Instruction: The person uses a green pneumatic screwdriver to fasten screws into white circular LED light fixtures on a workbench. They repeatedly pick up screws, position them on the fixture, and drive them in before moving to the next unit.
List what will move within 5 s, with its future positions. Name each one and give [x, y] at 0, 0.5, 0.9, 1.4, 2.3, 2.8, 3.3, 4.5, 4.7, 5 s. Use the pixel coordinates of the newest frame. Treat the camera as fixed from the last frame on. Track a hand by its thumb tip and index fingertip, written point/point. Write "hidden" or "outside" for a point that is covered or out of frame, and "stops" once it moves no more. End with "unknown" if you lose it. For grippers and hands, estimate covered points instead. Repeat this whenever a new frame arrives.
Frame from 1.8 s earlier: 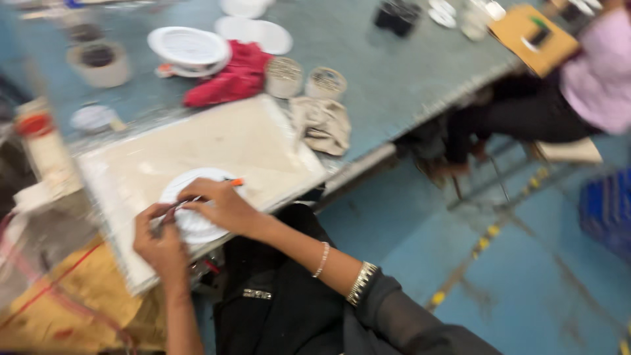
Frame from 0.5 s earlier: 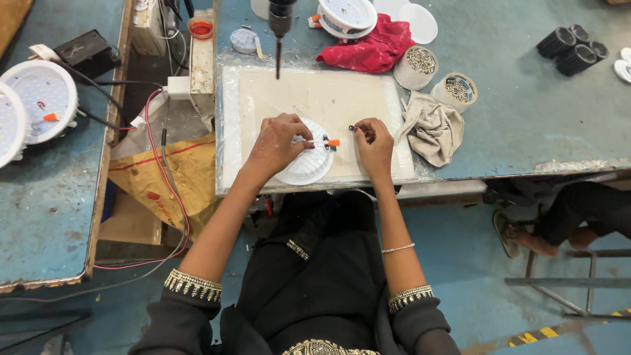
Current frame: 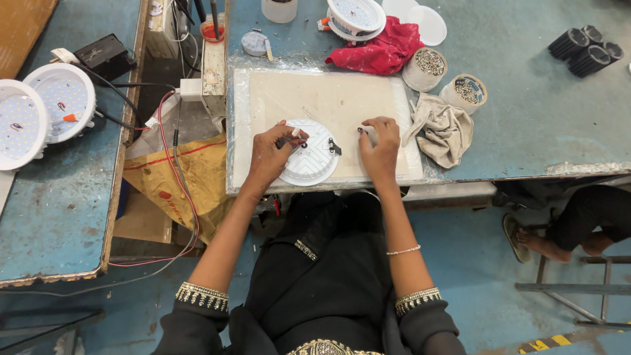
left hand: [296, 140]/[303, 136] [304, 150]/[305, 144] [298, 148]/[303, 143] [299, 162]/[305, 153] [300, 181]/[307, 152] [301, 180]/[305, 157] [308, 176]/[303, 163] [305, 180]/[300, 171] stops
right hand: [361, 133]/[363, 126] [319, 161]/[327, 138] [317, 160]/[328, 137] [316, 158]/[328, 137] [319, 157]/[329, 136] [319, 157]/[328, 137] [318, 157]/[327, 136] [360, 142]/[363, 129] [359, 136]/[358, 128] [354, 134]/[354, 128]

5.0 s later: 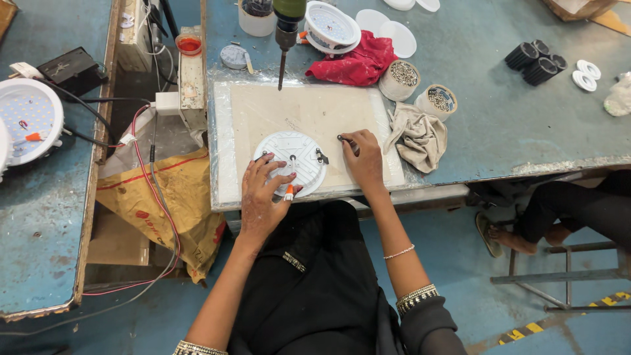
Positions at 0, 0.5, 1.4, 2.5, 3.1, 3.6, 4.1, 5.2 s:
small black cable clamp: [342, 138] [330, 139] [294, 165] stops
green pneumatic screwdriver: [289, 12] [289, 12] [289, 12] [289, 12] [289, 12] outside [368, 46] [355, 50]
left hand: [297, 188]/[294, 178] [298, 189]/[294, 180] [297, 190]/[292, 180] [292, 172]/[289, 164] stops
right hand: [343, 142]/[343, 137] [333, 144]/[331, 137] [302, 169]/[297, 164] [306, 166]/[300, 165] [284, 84]/[283, 63] outside [316, 86]/[323, 83] [307, 92]/[317, 90]

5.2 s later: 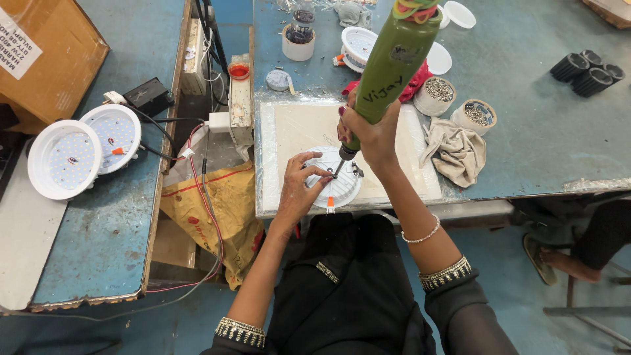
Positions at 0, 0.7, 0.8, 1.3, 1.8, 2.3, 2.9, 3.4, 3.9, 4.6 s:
green pneumatic screwdriver: [388, 71] [396, 70] [396, 70] [388, 77] [376, 69] [340, 65] [317, 56] [349, 67] [348, 70] [365, 72]
left hand: [329, 181]/[329, 175] [328, 183]/[326, 175] [328, 183]/[326, 174] [314, 160]/[317, 149] [310, 152]/[319, 146] [302, 156]/[308, 147] [301, 152]/[306, 147] [301, 154]/[307, 148] [305, 153]/[305, 152] [307, 155]/[318, 142]
right hand: [344, 110]/[353, 107] [349, 106]/[358, 99] [349, 106]/[358, 100] [343, 102]/[351, 107] [338, 93]/[348, 95] [319, 114]/[328, 106] [306, 108]/[317, 72] [351, 104]/[325, 67] [358, 106]/[330, 70] [367, 94]/[368, 79]

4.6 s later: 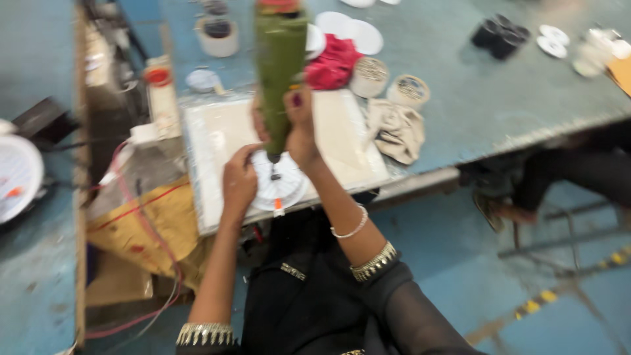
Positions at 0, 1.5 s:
green pneumatic screwdriver: [280, 71] [313, 80]
right hand: [289, 93]/[290, 76] [340, 90]/[288, 91]

